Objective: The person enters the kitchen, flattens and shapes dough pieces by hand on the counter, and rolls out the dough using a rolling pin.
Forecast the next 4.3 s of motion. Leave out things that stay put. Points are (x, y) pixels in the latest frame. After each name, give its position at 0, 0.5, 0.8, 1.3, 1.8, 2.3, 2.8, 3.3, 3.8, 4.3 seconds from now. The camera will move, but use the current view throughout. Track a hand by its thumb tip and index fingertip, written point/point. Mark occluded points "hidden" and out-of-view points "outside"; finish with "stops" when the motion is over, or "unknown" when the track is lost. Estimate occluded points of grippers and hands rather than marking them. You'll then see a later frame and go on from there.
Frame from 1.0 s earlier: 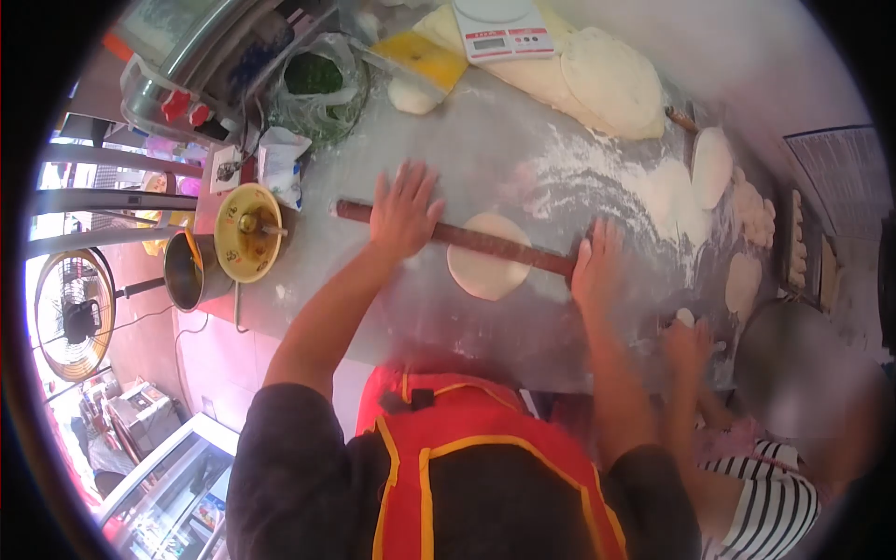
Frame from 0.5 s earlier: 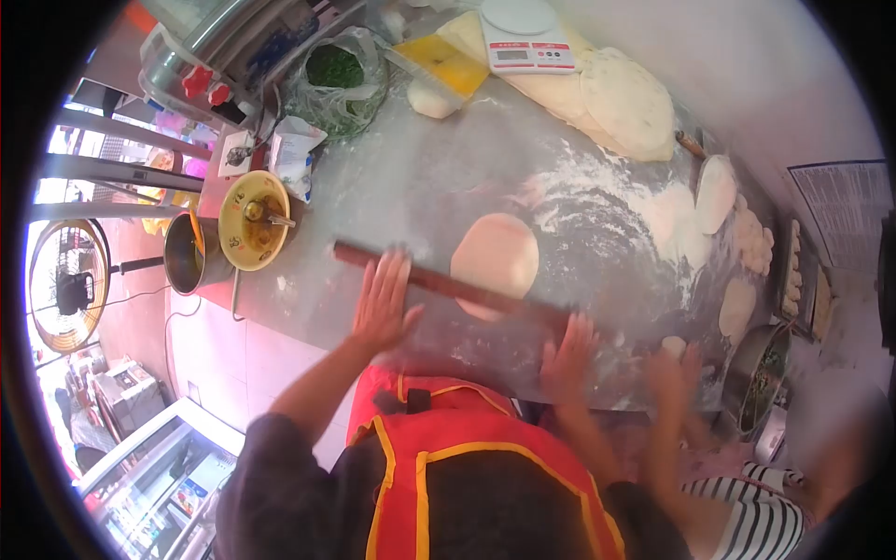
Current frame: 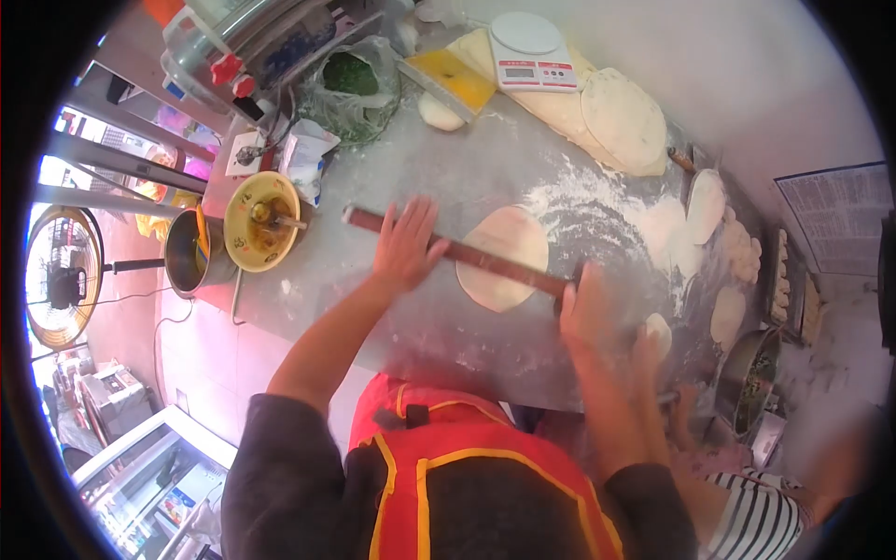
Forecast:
long wooden rolling pin: (469, 255) (433, 328) (423, 336) (464, 260) (459, 304) (449, 340) (464, 261) (462, 280) (386, 234) (394, 217)
flat round dough piece: (503, 259) (470, 279) (469, 283) (494, 281) (494, 281) (494, 281) (494, 281) (494, 281) (491, 277) (501, 310)
left hand: (441, 244)/(432, 207) (405, 329)/(406, 319) (401, 336)/(404, 323) (447, 223)/(435, 183) (416, 297)/(411, 265) (409, 327)/(393, 290) (430, 240)/(418, 203) (420, 277)/(416, 246) (339, 304)/(328, 290) (488, 293)/(481, 274)
right hand: (569, 290)/(590, 266) (452, 262)/(451, 250) (485, 267)/(497, 263) (580, 252)/(599, 229) (564, 318)/(581, 293) (554, 347)/(573, 322) (571, 271)/(589, 246) (563, 305)/(576, 277) (524, 254)/(541, 238) (561, 310)/(566, 301)

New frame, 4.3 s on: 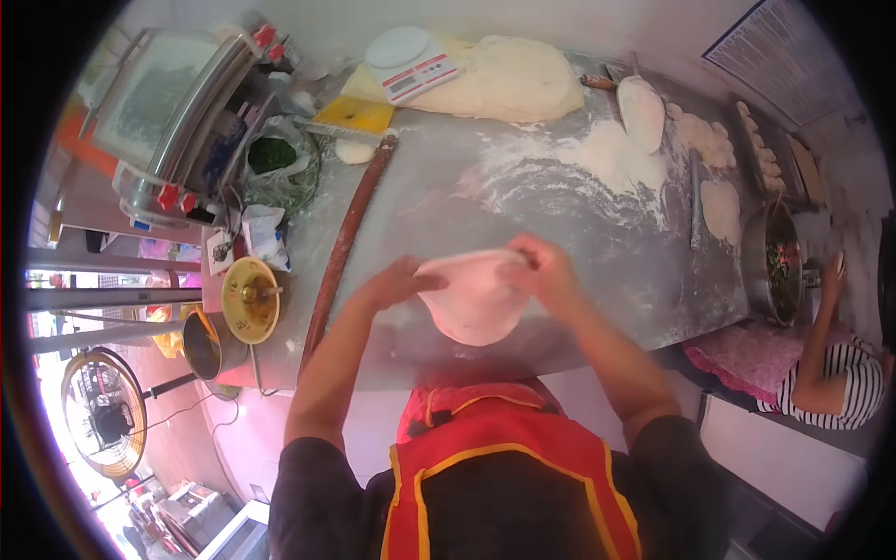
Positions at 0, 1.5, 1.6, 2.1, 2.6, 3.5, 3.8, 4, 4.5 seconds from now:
long wooden rolling pin: (340, 252) (375, 287) (426, 304) (443, 251) (440, 297) (463, 344) (464, 361) (404, 331) (353, 322)
flat round dough piece: (475, 294) (486, 285) (484, 270) stops
left hand: (444, 282)/(437, 269) (359, 338)/(346, 325) (390, 345)/(381, 328) (424, 230)/(404, 201) (415, 290)/(401, 262) (421, 362)/(409, 341) (439, 414)/(425, 410) (401, 408)/(386, 411) (367, 406)/(353, 412)
right hand: (504, 269)/(507, 258) (505, 287)/(517, 247) (523, 289)/(527, 251) (552, 212)/(561, 186) (557, 281)/(565, 250) (556, 315)/(549, 293) (501, 298)/(486, 269) (409, 252)/(393, 225) (360, 253)/(339, 226)

